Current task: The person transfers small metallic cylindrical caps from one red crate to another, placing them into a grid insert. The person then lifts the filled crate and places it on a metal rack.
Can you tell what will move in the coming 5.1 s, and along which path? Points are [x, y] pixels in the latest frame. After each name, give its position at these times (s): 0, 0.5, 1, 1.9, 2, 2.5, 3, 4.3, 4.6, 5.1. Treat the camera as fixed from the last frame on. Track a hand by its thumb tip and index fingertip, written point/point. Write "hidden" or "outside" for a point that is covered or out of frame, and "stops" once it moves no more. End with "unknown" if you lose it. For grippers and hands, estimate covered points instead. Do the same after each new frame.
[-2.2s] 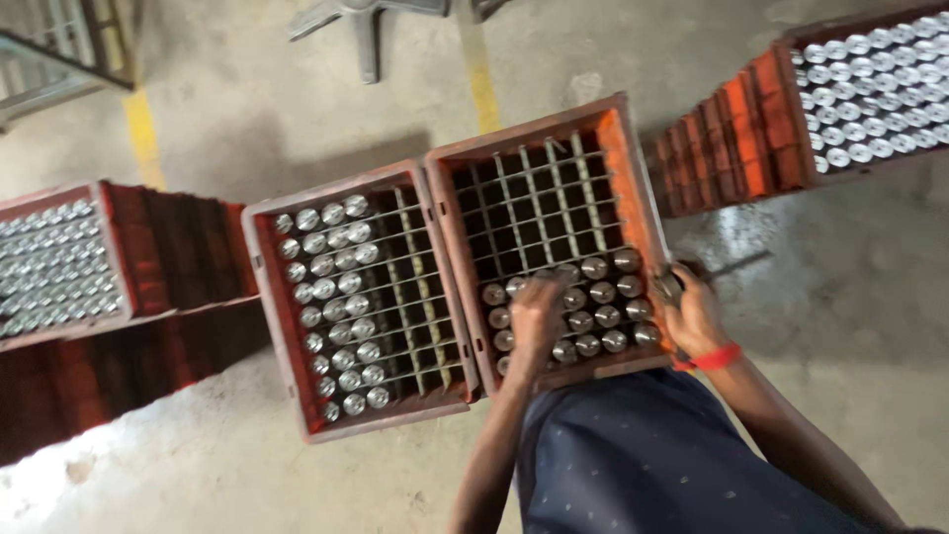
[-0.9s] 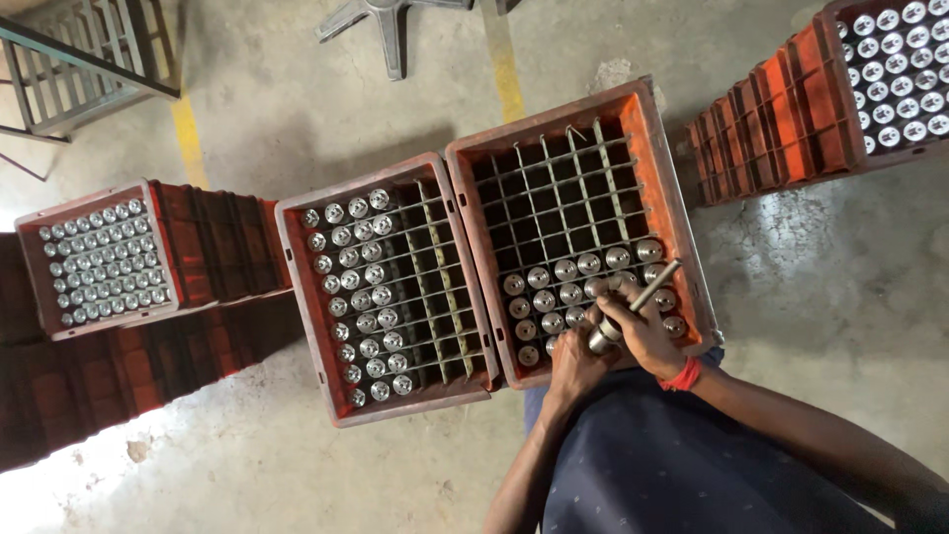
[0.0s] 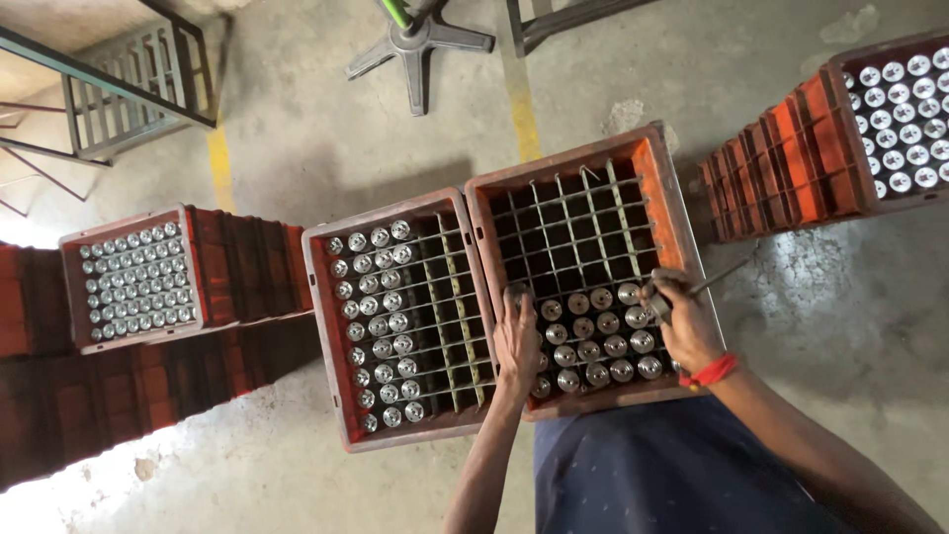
metal T-handle tool: [685, 294] [683, 323] [652, 334] [672, 290] [674, 296] [691, 325] [645, 327] [686, 314] [667, 316] [630, 321]
metal cylindrical cap: [402, 254] [403, 253] [465, 329] [546, 296] [542, 289] stops
metal cylindrical cap: [400, 230] [400, 230] [400, 230] [400, 230] [400, 230] [403, 231] [477, 314] [569, 279] stops
metal cylindrical cap: [414, 411] [414, 411] [414, 411] [414, 411] [414, 411] [414, 411] [414, 411] [414, 411] [412, 394] [534, 348]
left hand: [521, 320]/[523, 288] [413, 243]/[389, 232] [456, 324]/[480, 314] [551, 311]/[543, 281] [538, 304]/[548, 280] [418, 226]/[390, 218] [499, 304]/[492, 307] [464, 365]/[459, 351] [431, 383]/[409, 383] [546, 341]/[543, 336]
right hand: [653, 304]/[646, 280] [662, 337]/[655, 311] [628, 332]/[622, 325] [640, 286]/[636, 274] [647, 286]/[645, 279] [664, 318]/[661, 313] [617, 324]/[611, 316] [652, 310]/[648, 301] [636, 308]/[636, 306] [600, 327]/[591, 320]

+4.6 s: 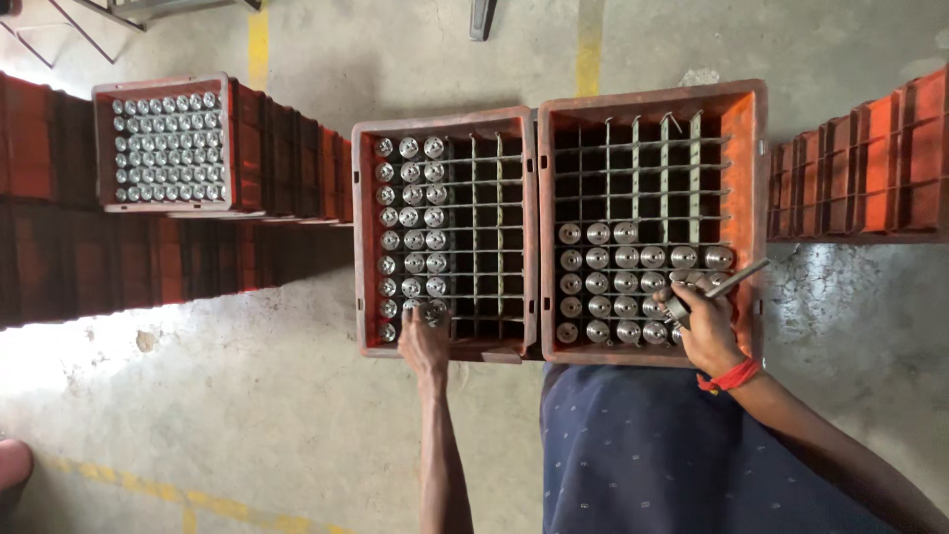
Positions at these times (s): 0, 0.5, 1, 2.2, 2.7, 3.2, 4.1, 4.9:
metal T-handle tool: [706, 295] [671, 292] [678, 301] [733, 315] [684, 288] [713, 286] [732, 297] [666, 306]
metal cylindrical cap: [433, 317] [574, 295] [639, 338] [652, 233] stops
metal cylindrical cap: [435, 311] [435, 311] [435, 311] [421, 342] [608, 311] [654, 315] [683, 232] [683, 232]
metal cylindrical cap: [436, 286] [436, 286] [436, 286] [436, 286] [436, 286] [436, 286] [430, 289] [615, 335]
left hand: [448, 313]/[426, 309] [578, 295]/[576, 289] [657, 354]/[640, 327] [426, 356]/[407, 344] [615, 318]/[605, 296] [666, 334]/[643, 296] [441, 289]/[422, 280] [631, 343]/[625, 315]
right hand: [676, 282]/[676, 280] [638, 291]/[630, 282] [650, 289]/[647, 284] [705, 301]/[701, 295] [649, 276]/[643, 272] [695, 267]/[689, 258] [706, 288]/[703, 281] [639, 288]/[634, 285]

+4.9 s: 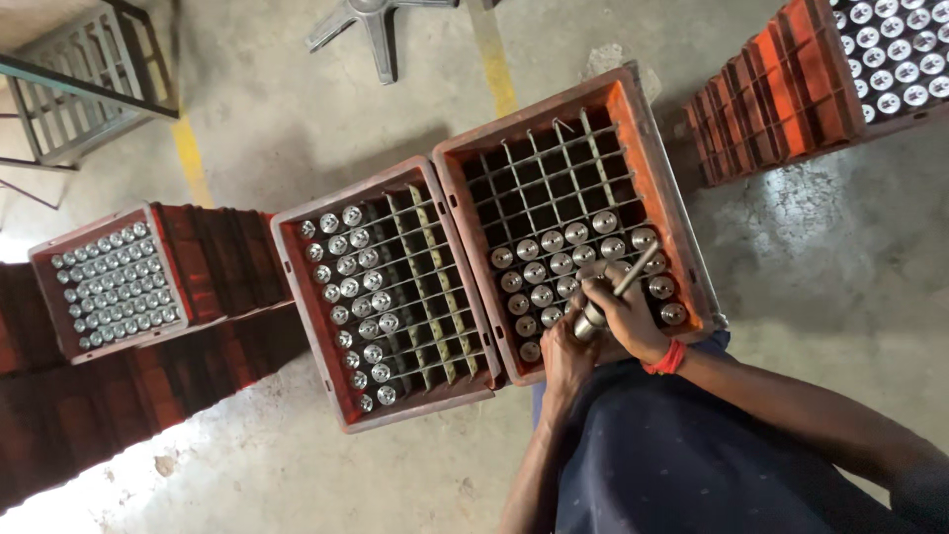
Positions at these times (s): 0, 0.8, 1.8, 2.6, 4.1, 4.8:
metal T-handle tool: [617, 292] [725, 252] [660, 290] [643, 255] [639, 278] [635, 259]
metal cylindrical cap: [580, 334] [633, 211] stops
metal cylindrical cap: [387, 322] [387, 322] [400, 351] [577, 311] [495, 226] [495, 226]
metal cylindrical cap: [380, 301] [380, 301] [380, 301] [380, 301] [472, 306] [579, 310]
left hand: [601, 334]/[588, 309] [590, 282]/[590, 261] [413, 335]/[401, 328] [597, 319]/[576, 299] [500, 298]/[500, 293] [596, 318]/[582, 294]
right hand: [586, 283]/[582, 281] [697, 240]/[692, 234] [628, 301]/[622, 289] [619, 248]/[608, 248] [608, 283]/[603, 279] [608, 253]/[607, 252]

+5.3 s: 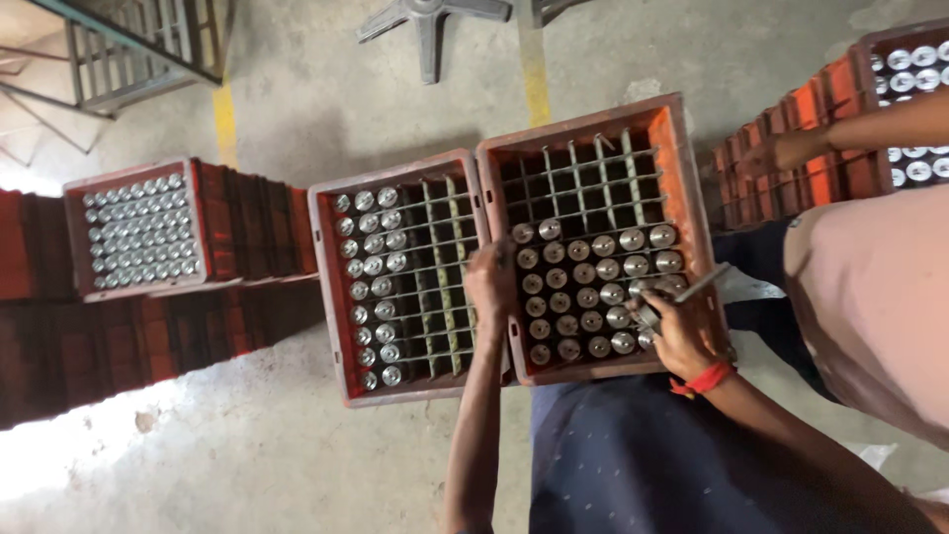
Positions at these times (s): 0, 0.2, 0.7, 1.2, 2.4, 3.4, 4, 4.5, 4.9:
metal T-handle tool: [676, 300] [689, 307] [667, 313] [621, 312] [676, 301] [627, 315] [690, 279] [690, 305] [692, 318]
metal cylindrical cap: [396, 261] [396, 261] [408, 307] [586, 349] [575, 225] stops
metal cylindrical cap: [394, 240] [394, 240] [394, 240] [394, 240] [394, 238] [593, 351] [597, 219] stops
metal cylindrical cap: [390, 220] [390, 220] [390, 220] [390, 220] [390, 220] [390, 220] [390, 220] [392, 217] [396, 265]
left hand: [503, 241]/[504, 240] [410, 255]/[389, 253] [425, 293]/[421, 286] [614, 354]/[597, 332] [401, 223]/[381, 219] [616, 357]/[604, 339] [589, 235]/[612, 202] [406, 209]/[374, 198] [408, 261]/[384, 256]
right hand: [642, 316]/[635, 294] [659, 302]/[654, 296] [641, 312]/[639, 302] [590, 305]/[585, 301] [645, 296]/[642, 290] [596, 306]/[591, 304] [655, 279]/[654, 266] [661, 313]/[663, 290] [659, 309]/[657, 300]

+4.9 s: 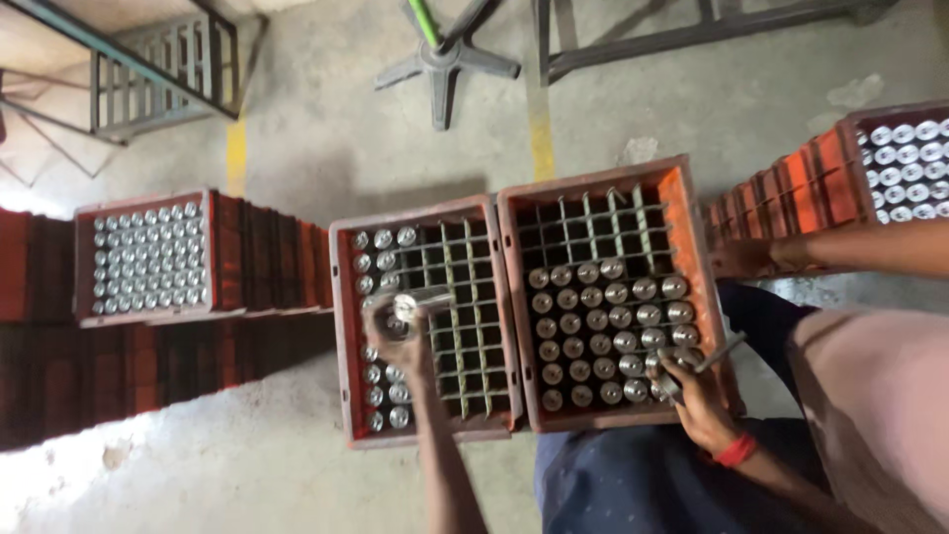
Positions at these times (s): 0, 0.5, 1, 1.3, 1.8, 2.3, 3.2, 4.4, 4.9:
metal T-handle tool: [695, 369] [643, 359] [722, 330] [705, 346] [710, 360] [685, 367] [724, 339] [694, 376] [656, 357]
metal cylindrical cap: [415, 306] [606, 396] [613, 308] [643, 269] stops
metal cylindrical cap: [406, 236] [406, 236] [406, 236] [406, 236] [405, 241] [422, 310] [635, 326] [667, 265] [667, 265]
metal cylindrical cap: [399, 417] [399, 417] [399, 417] [399, 417] [399, 417] [399, 417] [399, 417] [385, 427] [609, 401]
left hand: [422, 302]/[398, 296] [624, 406]/[613, 382] [617, 328]/[599, 292] [618, 293]/[636, 267] [417, 244]/[384, 230] [429, 308]/[425, 295] [638, 340]/[618, 308] [385, 432]/[359, 423] [630, 413]/[620, 398]
right hand: [663, 359]/[661, 350] [614, 348]/[610, 343] [692, 314]/[686, 312] [679, 332]/[673, 325] [683, 351]/[679, 345] [662, 359]/[661, 350] [689, 331]/[689, 317] [665, 366]/[663, 362] [625, 347]/[623, 343]

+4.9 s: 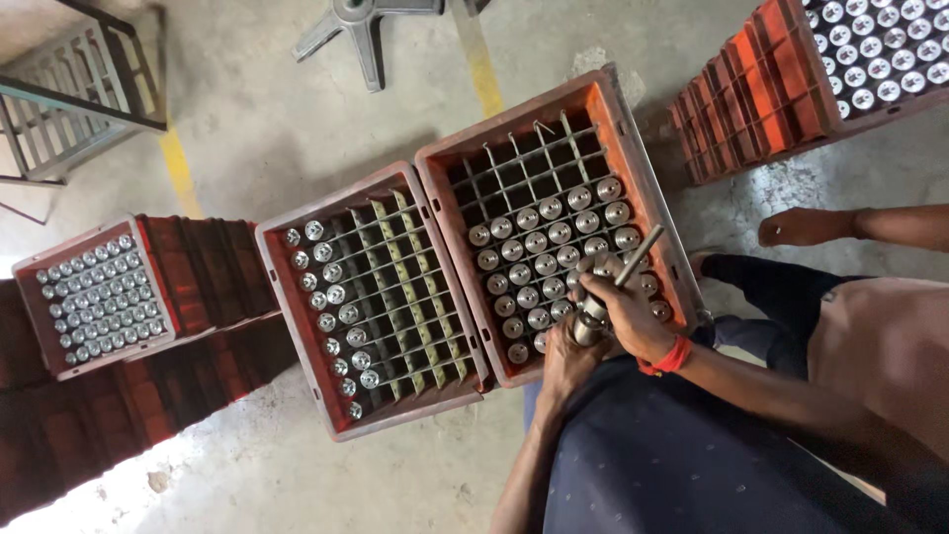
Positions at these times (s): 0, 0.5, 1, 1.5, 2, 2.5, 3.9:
metal T-handle tool: [617, 283] [624, 291] [694, 226] [693, 259] [674, 274] [609, 275] [657, 266]
metal cylindrical cap: [583, 335] [594, 336] [473, 210] stops
metal cylindrical cap: [354, 411] [354, 411] [354, 411] [351, 414] [347, 417] [564, 330] [503, 195]
left hand: [605, 343]/[593, 330] [616, 349]/[607, 335] [473, 231]/[466, 197] [395, 380]/[365, 381] [358, 425]/[333, 427] [580, 331]/[571, 319] [391, 371]/[372, 371]
right hand: [585, 280]/[583, 276] [592, 288]/[588, 286] [663, 216]/[659, 216] [663, 249]/[660, 244] [643, 269]/[639, 265] [576, 277]/[572, 272] [628, 276]/[624, 267]

